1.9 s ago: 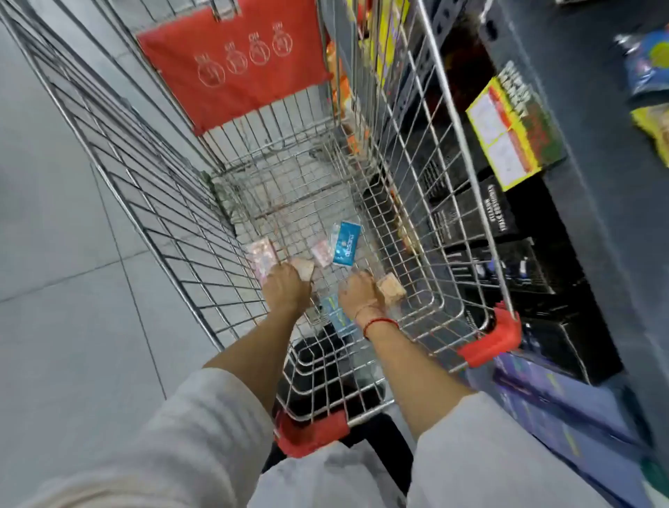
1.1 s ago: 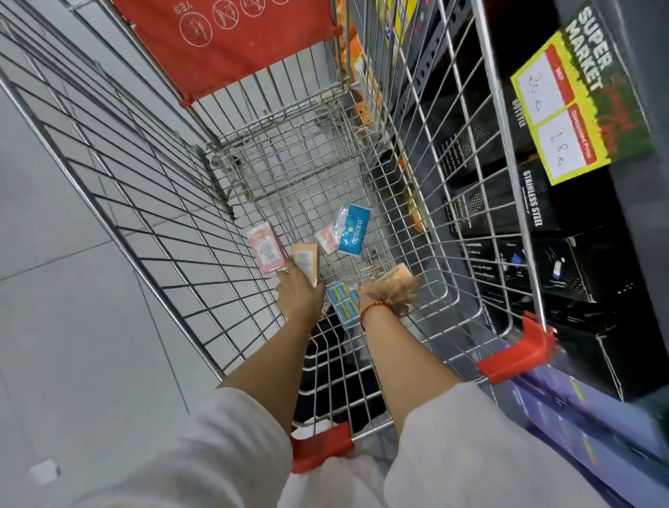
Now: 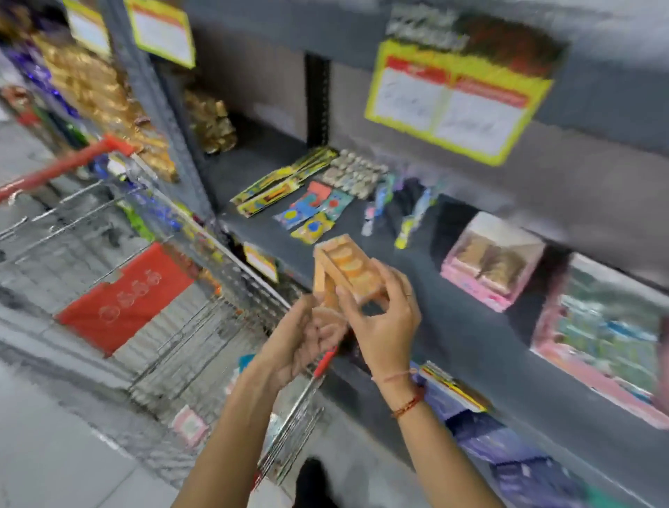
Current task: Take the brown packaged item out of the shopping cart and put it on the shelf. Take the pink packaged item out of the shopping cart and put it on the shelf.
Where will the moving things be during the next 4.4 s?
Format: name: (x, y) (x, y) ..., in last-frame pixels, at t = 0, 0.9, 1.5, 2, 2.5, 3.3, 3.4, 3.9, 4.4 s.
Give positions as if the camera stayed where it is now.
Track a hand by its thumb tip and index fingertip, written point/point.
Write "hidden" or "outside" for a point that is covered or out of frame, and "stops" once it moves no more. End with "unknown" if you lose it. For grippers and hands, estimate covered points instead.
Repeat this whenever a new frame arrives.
small brown packet: (324, 283) (476, 244) (474, 240) (470, 246) (473, 239) stops
small brown packet: (350, 267) (506, 264) (504, 255) (499, 259) (502, 254) stops
small pink packet: (189, 426) (189, 426) (189, 426) (189, 426) (189, 426) (189, 426) (189, 426) (192, 416) (206, 387)
small pink packet: (231, 385) (231, 385) (231, 385) (231, 385) (231, 385) hidden hidden hidden (229, 354)
left hand: (328, 298)/(339, 305) (478, 266)/(486, 244) (446, 263)/(463, 256) (449, 262)/(460, 253) (275, 291)/(277, 284) (206, 419)/(181, 430) (209, 417)/(176, 426) (212, 411)/(183, 430) (211, 388)/(214, 403)
right hand: (344, 285)/(370, 264) (486, 276)/(520, 255) (499, 285)/(503, 256) (495, 287)/(499, 263) (309, 278)/(310, 268) (230, 387)/(217, 383) (229, 388)/(215, 381) (230, 387)/(215, 378) (227, 373)/(239, 348)

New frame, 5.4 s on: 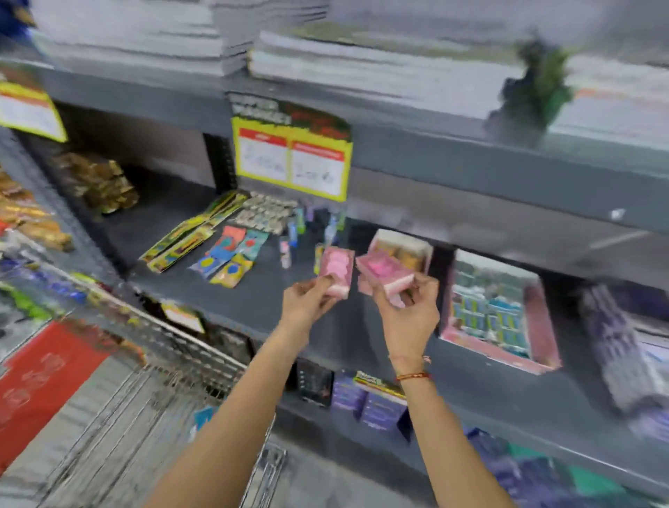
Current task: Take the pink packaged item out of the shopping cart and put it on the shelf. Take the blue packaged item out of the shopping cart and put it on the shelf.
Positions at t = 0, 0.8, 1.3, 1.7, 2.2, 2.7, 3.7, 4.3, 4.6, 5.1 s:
small pink packet: (337, 270) (384, 249) stops
small pink packet: (384, 270) (409, 258) stops
blue and yellow striped eraser pack: (224, 497) (224, 497) (224, 497) (224, 497) (224, 497) (229, 498) (176, 457) (204, 362) (309, 290) (467, 297)
blue Apsara eraser pack: (203, 419) (203, 419) (203, 419) (203, 419) (203, 419) (203, 426) (198, 419) (240, 346) (350, 297) (515, 314)
left hand: (332, 280)/(332, 286) (372, 266)/(378, 250) (369, 265)/(370, 242) (217, 326)/(215, 315) (136, 441)/(129, 439) (202, 491)/(217, 472) (168, 459)/(168, 470) (193, 365)/(203, 362) (302, 290)/(308, 289) (464, 294)/(471, 295)
right hand: (376, 282)/(406, 279) (406, 282)/(411, 251) (401, 276)/(407, 259) (224, 306)/(227, 299) (179, 407)/(182, 397) (200, 454)/(205, 425) (195, 418)/(196, 420) (241, 356)/(240, 351) (351, 304)/(355, 300) (521, 317)/(533, 317)

